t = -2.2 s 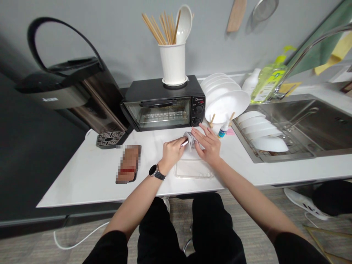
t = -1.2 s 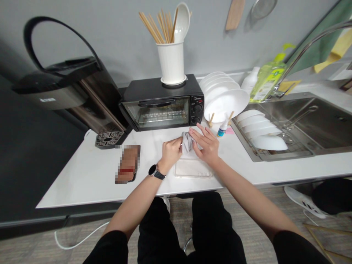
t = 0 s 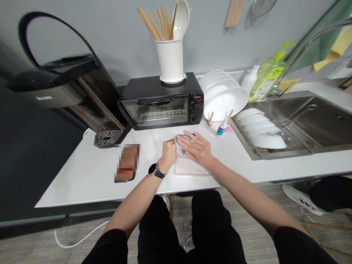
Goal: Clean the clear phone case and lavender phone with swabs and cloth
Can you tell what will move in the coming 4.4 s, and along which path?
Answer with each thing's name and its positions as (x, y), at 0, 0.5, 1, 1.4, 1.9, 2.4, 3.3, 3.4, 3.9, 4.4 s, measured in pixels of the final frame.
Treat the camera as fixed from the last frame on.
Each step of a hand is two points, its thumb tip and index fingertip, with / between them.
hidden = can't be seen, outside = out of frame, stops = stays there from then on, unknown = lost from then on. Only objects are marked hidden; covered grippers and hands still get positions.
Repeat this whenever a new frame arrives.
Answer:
gray cleaning cloth: (181, 145) (188, 140) (180, 145) (185, 141) (179, 146) (187, 139) (179, 146) (180, 145) (185, 142) (179, 146)
left hand: (185, 146)/(180, 151) (179, 143)/(181, 145) (183, 145)/(179, 151) (182, 144)/(181, 147) (184, 147)/(178, 151) (178, 142)/(181, 144) (184, 147)/(180, 149) (184, 147)/(181, 149) (181, 144)/(182, 146) (182, 146)/(179, 150)
right hand: (184, 148)/(177, 142) (197, 139)/(190, 129) (183, 151)/(175, 145) (194, 140)/(187, 131) (184, 149)/(176, 143) (196, 138)/(190, 128) (185, 148)/(177, 142) (187, 146)/(179, 140) (193, 140)/(185, 132) (185, 148)/(177, 142)

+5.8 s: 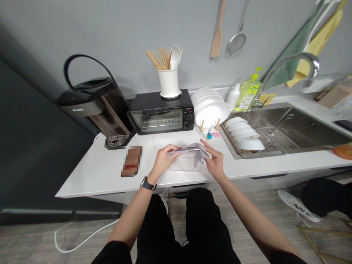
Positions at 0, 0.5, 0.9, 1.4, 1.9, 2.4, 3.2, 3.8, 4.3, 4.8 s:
lavender phone: (186, 150) (185, 159) (185, 162) (186, 158) (185, 162) (186, 159) (187, 159) (186, 159) (185, 162) (187, 159)
gray cleaning cloth: (197, 153) (186, 162) (190, 161) (178, 169) (193, 159) (178, 169) (180, 169) (179, 169) (195, 157) (179, 170)
left hand: (180, 153)/(178, 152) (180, 165)/(182, 163) (180, 166)/(181, 165) (177, 169)/(179, 170) (182, 166)/(182, 165) (177, 169)/(179, 170) (176, 168)/(179, 170) (176, 167)/(179, 169) (182, 166)/(182, 165) (177, 169)/(179, 170)
right hand: (202, 152)/(198, 147) (190, 163)/(183, 156) (196, 161)/(189, 152) (182, 170)/(173, 162) (200, 157)/(193, 149) (183, 169)/(175, 162) (183, 169)/(175, 160) (184, 169)/(175, 160) (201, 157)/(194, 147) (185, 169)/(176, 160)

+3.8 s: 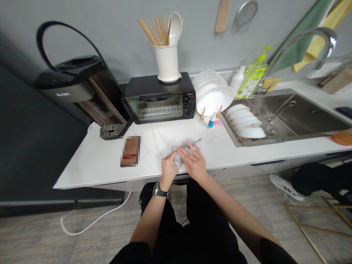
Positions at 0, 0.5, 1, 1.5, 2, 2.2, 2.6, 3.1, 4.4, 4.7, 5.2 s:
lavender phone: (188, 148) (186, 151) (188, 148) (188, 148) (185, 153) (187, 150) (187, 152) (192, 155) (187, 153) (185, 152) (184, 152)
gray cleaning cloth: (180, 158) (197, 146) (181, 159) (183, 156) (194, 149) (184, 155) (199, 146) (218, 140) stops
right hand: (185, 157)/(177, 149) (203, 145)/(196, 136) (187, 158)/(178, 150) (189, 156)/(181, 147) (200, 148)/(193, 138) (191, 155)/(183, 146) (206, 146)/(200, 138) (213, 151)/(211, 138) (197, 161)/(192, 144) (197, 162)/(191, 147) (198, 165)/(190, 147)

